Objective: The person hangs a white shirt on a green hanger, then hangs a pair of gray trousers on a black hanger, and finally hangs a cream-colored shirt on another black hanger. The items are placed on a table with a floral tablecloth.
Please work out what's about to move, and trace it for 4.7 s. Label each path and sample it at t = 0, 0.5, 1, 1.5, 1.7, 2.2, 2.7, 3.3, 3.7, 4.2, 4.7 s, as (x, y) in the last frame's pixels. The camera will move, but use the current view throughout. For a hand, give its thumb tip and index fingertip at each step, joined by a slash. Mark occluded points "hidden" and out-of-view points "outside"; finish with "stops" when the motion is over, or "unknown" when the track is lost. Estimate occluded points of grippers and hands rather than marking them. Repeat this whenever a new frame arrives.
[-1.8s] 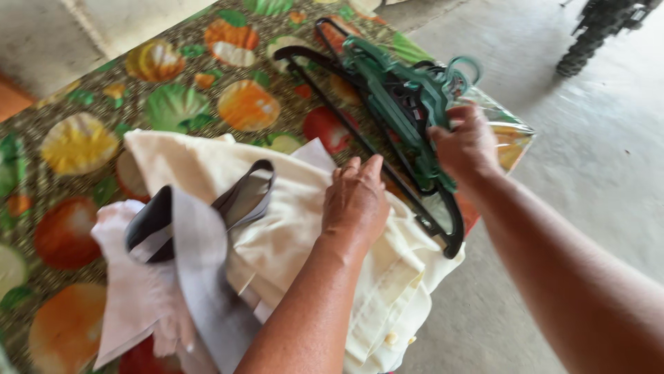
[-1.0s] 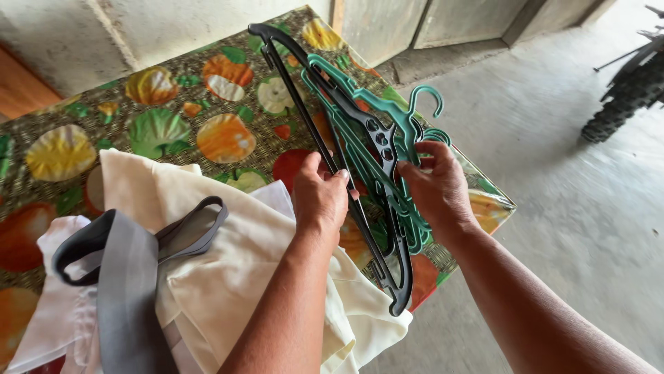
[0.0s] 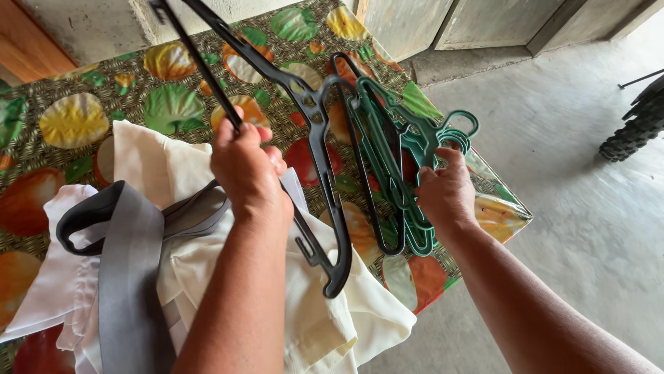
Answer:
black plastic hanger with heart cutouts: (313, 116) (354, 109) (364, 124) (366, 122) (370, 131) (364, 163) (325, 157) (337, 163) (344, 155) (357, 152) (345, 149)
green plastic hanger: (417, 135) (388, 143) stops
gray trousers: (130, 260) (130, 260) (130, 260) (130, 260) (130, 260) (72, 275) outside outside stops
cream short-sleeved shirt: (290, 275) (290, 275) (290, 275) (290, 275) (290, 275) (290, 275) (290, 275) (290, 275) (244, 267) (245, 256) (265, 273)
left hand: (248, 127)/(245, 109) (297, 144)/(294, 128) (288, 152)/(288, 145) (233, 149)/(238, 160) (238, 159)/(227, 178) (183, 205)/(168, 178) (82, 239)/(69, 214) (181, 167)/(118, 135) (173, 164)/(170, 156) (173, 138)/(161, 127) (219, 125)/(248, 118)
right hand: (421, 171)/(435, 150) (409, 117)/(379, 137) (382, 159)/(373, 161) (382, 156)/(386, 170) (387, 171)/(393, 180) (365, 205)/(379, 191) (323, 200)/(337, 190) (328, 200)/(336, 196) (332, 193)/(337, 193) (346, 195)/(346, 201) (314, 211)/(330, 198)

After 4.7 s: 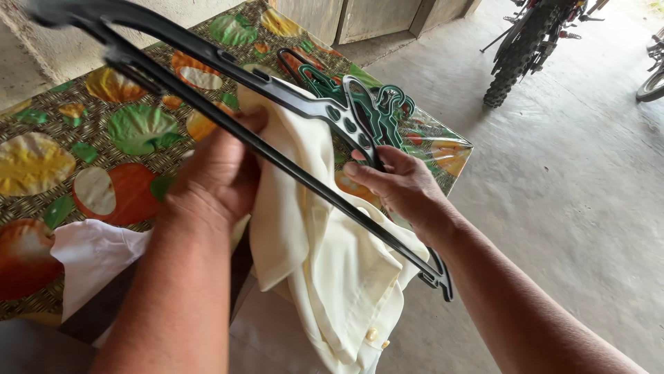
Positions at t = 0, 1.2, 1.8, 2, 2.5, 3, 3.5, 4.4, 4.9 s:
black plastic hanger with heart cutouts: (344, 123) (469, 94) outside outside outside outside outside outside outside
cream short-sleeved shirt: (327, 239) (368, 224) (462, 201) (483, 201) (523, 210) (558, 219) (544, 215) (454, 151) (472, 153)
left hand: (262, 111)/(276, 104) (410, 152)/(378, 114) (480, 125)/(472, 116) (523, 116)/(506, 109) (563, 149)/(561, 104) outside/(574, 144) outside/(657, 156) (605, 21)/(571, 41) outside/(649, 37)
right hand: (353, 171)/(354, 161) (458, 146)/(438, 138) outside/(608, 141) outside/(634, 152) outside outside outside outside outside

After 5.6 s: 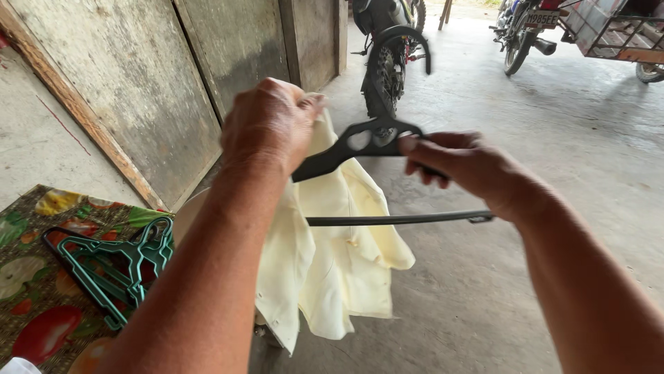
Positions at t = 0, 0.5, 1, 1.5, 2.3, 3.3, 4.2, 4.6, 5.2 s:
black plastic hanger with heart cutouts: (380, 139) (360, 147) (382, 124) (404, 30) (352, 89) (353, 96) (377, 55) (390, 86) (410, 107)
cream short-sleeved shirt: (316, 244) (297, 247) (291, 260) (306, 209) (326, 238) (349, 218) (357, 191) (379, 192) (390, 219)
left hand: (323, 96)/(312, 110) (320, 94)/(313, 106) (329, 166)/(329, 115) (346, 92)/(346, 55) (302, 144)/(304, 130) (298, 124)/(308, 118) (340, 105)/(338, 69) (354, 127)/(363, 94) (377, 139)/(376, 92)
right hand: (407, 144)/(410, 175) (384, 154)/(385, 183) (409, 128)/(401, 161) (390, 199)/(389, 184) (421, 192)/(406, 186) (522, 144)/(496, 129) (467, 116)/(433, 137) (492, 86)/(487, 85) (450, 124)/(465, 108)

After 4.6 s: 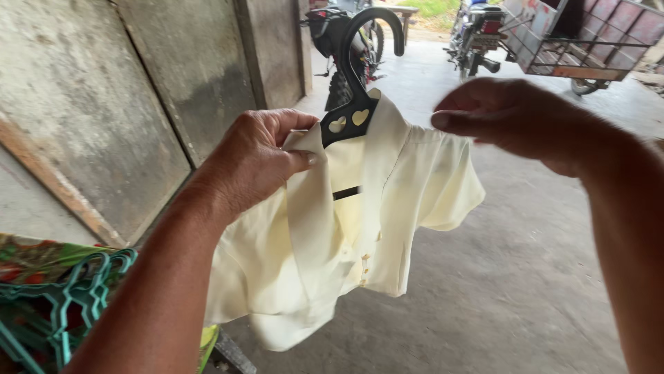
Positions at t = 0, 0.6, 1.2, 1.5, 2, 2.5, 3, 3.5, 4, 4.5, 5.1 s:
black plastic hanger with heart cutouts: (348, 123) (369, 140) (384, 130) (391, 153) (392, 172) (394, 164) (393, 161) (394, 170) (392, 180) (400, 176) (407, 159)
cream short-sleeved shirt: (342, 223) (356, 248) (355, 237) (366, 233) (377, 269) (379, 265) (385, 265) (378, 264) (379, 266) (385, 270) (388, 262)
left hand: (315, 162)/(323, 129) (338, 172)/(336, 127) (341, 167)/(341, 132) (335, 183)/(345, 155) (336, 197)/(343, 163) (344, 198)/(358, 156) (342, 194)/(338, 164) (329, 161)/(327, 181) (367, 160)/(344, 189) (343, 211)/(353, 205) (369, 197)/(355, 191)
right hand: (441, 120)/(440, 116) (407, 154)/(422, 137) (438, 123)/(434, 127) (435, 119)/(427, 140) (416, 171)/(419, 166) (424, 169)/(430, 145) (426, 183)/(421, 176) (424, 187)/(419, 179) (418, 196)/(419, 190) (429, 191)/(417, 179) (448, 167)/(429, 161)

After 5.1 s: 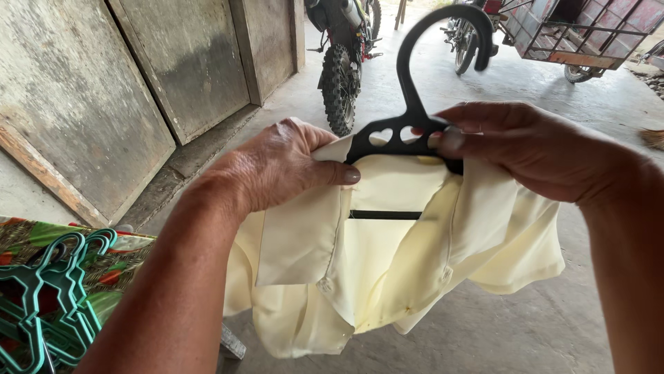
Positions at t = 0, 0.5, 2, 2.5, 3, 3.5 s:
black plastic hanger with heart cutouts: (407, 138) (413, 147) (396, 97) (414, 66) (417, 68) (398, 111)
cream short-sleeved shirt: (384, 244) (382, 242) (370, 218) (360, 208) (374, 194) (376, 214)
left hand: (367, 176)/(351, 171) (370, 179)/(355, 169) (373, 121)/(326, 124) (353, 125)/(300, 44) (341, 130)/(305, 104) (363, 85)/(344, 64)
right hand: (449, 147)/(429, 142) (445, 137)/(428, 151) (444, 136)/(447, 131) (454, 110)/(454, 104) (455, 112)/(457, 101) (426, 143)/(428, 132)

